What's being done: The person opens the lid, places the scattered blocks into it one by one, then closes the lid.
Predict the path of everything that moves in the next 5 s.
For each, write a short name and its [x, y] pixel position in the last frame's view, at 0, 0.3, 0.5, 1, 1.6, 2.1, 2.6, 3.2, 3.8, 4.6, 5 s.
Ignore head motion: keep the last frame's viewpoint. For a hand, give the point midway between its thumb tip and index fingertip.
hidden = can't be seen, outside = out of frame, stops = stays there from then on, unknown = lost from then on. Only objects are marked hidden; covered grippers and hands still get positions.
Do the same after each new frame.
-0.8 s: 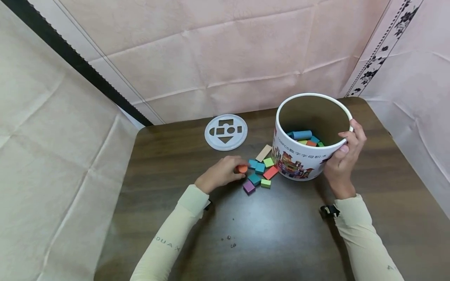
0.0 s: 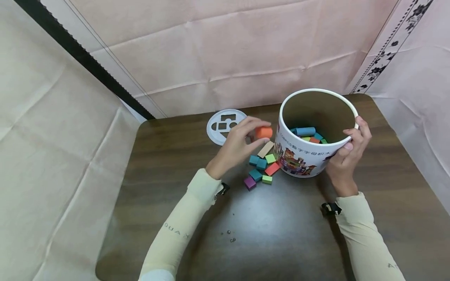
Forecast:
orange cylinder block: [264, 133] [291, 113] [307, 115] hidden hidden hidden hidden hidden hidden hidden hidden
purple cube block: [250, 183] [250, 183] [250, 183] [250, 183] [250, 183] [250, 183] [252, 185] [249, 190] [263, 176] [311, 119] [311, 127]
left hand: [268, 134] [292, 114] [309, 117] [309, 137] [322, 116] [266, 144] [254, 189] [250, 194] [264, 180] [315, 121] [312, 136]

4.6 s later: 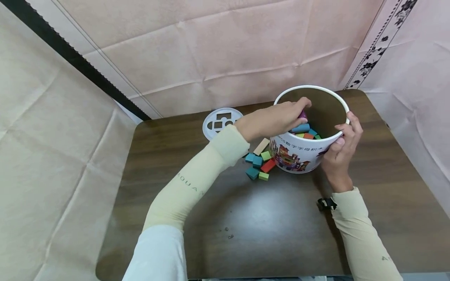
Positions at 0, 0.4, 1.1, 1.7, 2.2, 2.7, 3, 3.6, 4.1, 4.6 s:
purple cube block: [302, 116] [303, 124] [300, 134] stops
teal rectangular block: [250, 158] [250, 158] [250, 158] [250, 158] [248, 161] [243, 161] [240, 151] [264, 123] [299, 121] hidden
left hand: [307, 118] [305, 132] [313, 110] [260, 137] [252, 161] [245, 161] [244, 151] [272, 129] [303, 125] [306, 127]

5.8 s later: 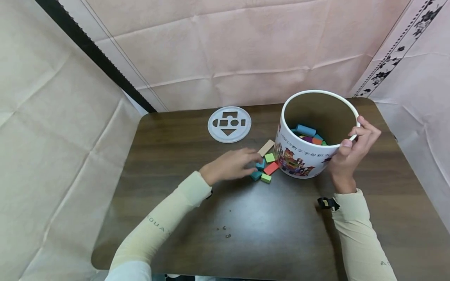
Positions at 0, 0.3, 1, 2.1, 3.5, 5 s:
teal triangular block: [256, 175] [255, 177] [252, 179] [298, 130] stops
teal cube block: [261, 164] [261, 164] [261, 164] [261, 164] [261, 164] [251, 169]
left hand: [258, 167] [256, 178] [253, 179] [296, 133] [315, 102] [255, 173]

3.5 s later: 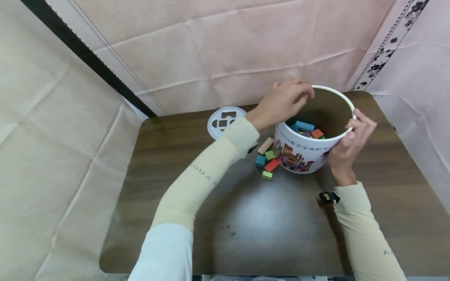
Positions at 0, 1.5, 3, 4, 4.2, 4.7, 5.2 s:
teal cube block: [261, 161] [251, 167] [308, 123] hidden hidden hidden hidden
left hand: [309, 98] [255, 171] [311, 126] [307, 118] [284, 129] [270, 176] [263, 183]

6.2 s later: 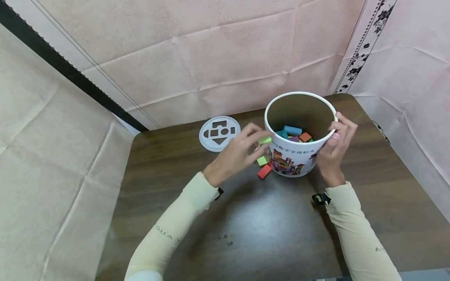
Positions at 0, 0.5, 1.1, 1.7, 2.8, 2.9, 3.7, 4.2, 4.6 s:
small lime green block: [265, 140] [292, 124] hidden hidden hidden hidden hidden hidden hidden
long plain wooden block: [257, 152] [257, 152] [257, 152] [257, 152] [256, 155] [254, 156] [252, 140] [294, 117] hidden
left hand: [269, 141] [294, 125] [302, 137] [265, 117] [256, 156] [254, 157] [253, 144] [285, 123] [293, 132]

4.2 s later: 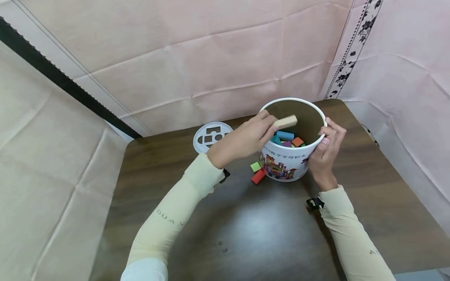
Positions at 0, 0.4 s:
left hand: [277, 128] [285, 136]

